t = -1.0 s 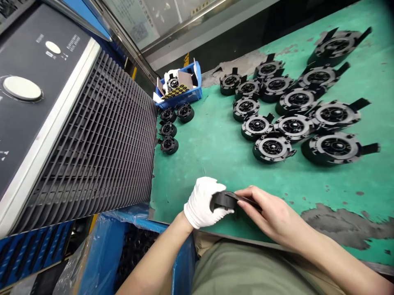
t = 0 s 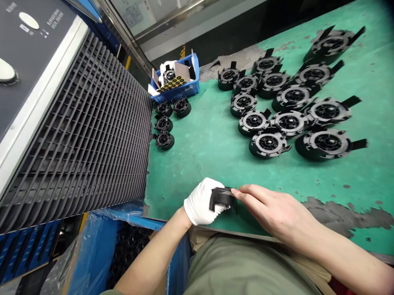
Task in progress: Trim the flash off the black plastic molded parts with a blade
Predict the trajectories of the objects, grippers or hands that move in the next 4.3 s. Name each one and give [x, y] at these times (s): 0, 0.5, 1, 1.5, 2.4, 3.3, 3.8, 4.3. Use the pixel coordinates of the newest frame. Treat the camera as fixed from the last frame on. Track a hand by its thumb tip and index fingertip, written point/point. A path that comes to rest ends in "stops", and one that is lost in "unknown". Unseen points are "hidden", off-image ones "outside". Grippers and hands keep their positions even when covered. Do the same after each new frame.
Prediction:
craft knife blade: [231, 193] [237, 215] [232, 196] [233, 223] [231, 204] [230, 195] [237, 227] [250, 180]
left hand: [228, 208]/[224, 200] [228, 208]/[223, 199] [227, 207]/[222, 201] [228, 209]/[221, 200] [226, 208]/[222, 198] [225, 208]/[223, 199] [227, 205]/[221, 187] [228, 204]/[225, 181]
right hand: [250, 200]/[231, 195] [257, 213]/[237, 210] [255, 204]/[231, 197] [254, 221]/[234, 218] [251, 211]/[233, 206] [252, 201]/[231, 195] [248, 226]/[234, 221] [252, 190]/[241, 171]

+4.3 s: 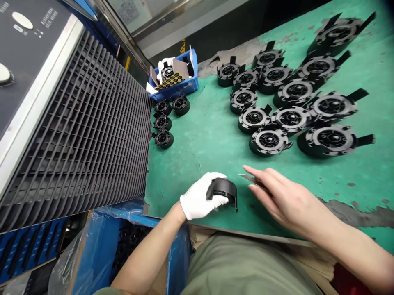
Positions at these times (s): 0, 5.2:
craft knife blade: [249, 178] [289, 182]
black round molded part: [223, 192] [178, 120]
black round molded part: [332, 107] [261, 192]
left hand: [227, 202]/[225, 179] [218, 163]/[211, 146]
right hand: [252, 188]/[240, 169] [267, 189]/[284, 199]

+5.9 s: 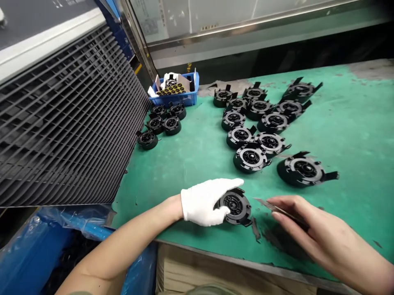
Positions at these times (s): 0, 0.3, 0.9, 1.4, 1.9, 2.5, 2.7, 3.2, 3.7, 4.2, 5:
craft knife blade: [271, 206] [251, 201] [245, 204] [253, 205] [255, 206] [258, 221] [258, 220] [258, 221] [261, 225] [269, 217] [265, 221]
black round molded part: [233, 206] [234, 205] [235, 207] [236, 209] [245, 221] [248, 226] [247, 226] [247, 226] [247, 225] [245, 220] [249, 232]
left hand: [229, 215]/[242, 183] [244, 246]/[240, 191] [249, 245]/[242, 196] [237, 236]/[250, 192] [241, 255]/[234, 202] [253, 253]/[244, 219] [253, 252]/[253, 208] [249, 253]/[259, 206] [248, 251]/[259, 207] [241, 237]/[251, 200] [244, 272]/[245, 210]
right hand: [274, 212]/[266, 207] [266, 208]/[256, 204] [264, 208]/[252, 209] [263, 212]/[254, 207] [265, 216]/[255, 209] [272, 222]/[258, 222] [274, 223]/[260, 224] [276, 222]/[263, 223] [280, 224]/[264, 228] [283, 224]/[272, 219] [279, 232]/[261, 213]

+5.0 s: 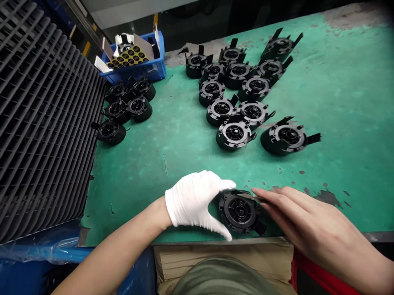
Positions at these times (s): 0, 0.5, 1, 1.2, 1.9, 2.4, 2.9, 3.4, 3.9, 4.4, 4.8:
left hand: [238, 251]/[233, 188] [252, 248]/[237, 203] [253, 251]/[234, 202] [253, 251]/[234, 203] [251, 243]/[231, 206] stops
right hand: [268, 205]/[250, 191] [280, 198]/[248, 188] [277, 197]/[249, 191] [277, 197]/[248, 190] [276, 189]/[246, 193] [288, 207]/[254, 197] [293, 211]/[258, 193] [288, 211]/[255, 196] [290, 217]/[256, 194] [289, 220]/[254, 195] [291, 216]/[255, 193]

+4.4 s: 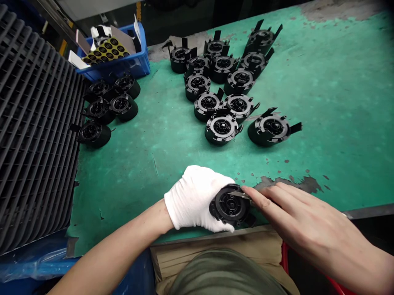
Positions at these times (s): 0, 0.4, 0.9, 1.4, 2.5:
right hand: [277, 207]/[243, 186] [278, 203]/[243, 185] [279, 203]/[242, 183] [276, 200]/[244, 187] [276, 190]/[240, 186]

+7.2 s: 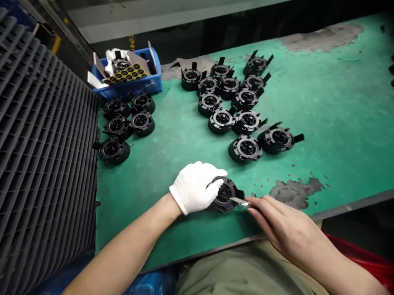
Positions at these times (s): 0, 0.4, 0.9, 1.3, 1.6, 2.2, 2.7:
left hand: [222, 179]/[225, 173] [224, 180]/[225, 173] [220, 180]/[225, 173] [216, 179]/[224, 175] [214, 178]/[224, 174] [212, 181]/[226, 179] [209, 180]/[217, 181]
right hand: [254, 209]/[244, 201] [252, 207]/[245, 202] [254, 209]/[245, 200] [268, 215]/[236, 193] [270, 213]/[233, 193] [272, 217]/[236, 199] [258, 208]/[247, 195]

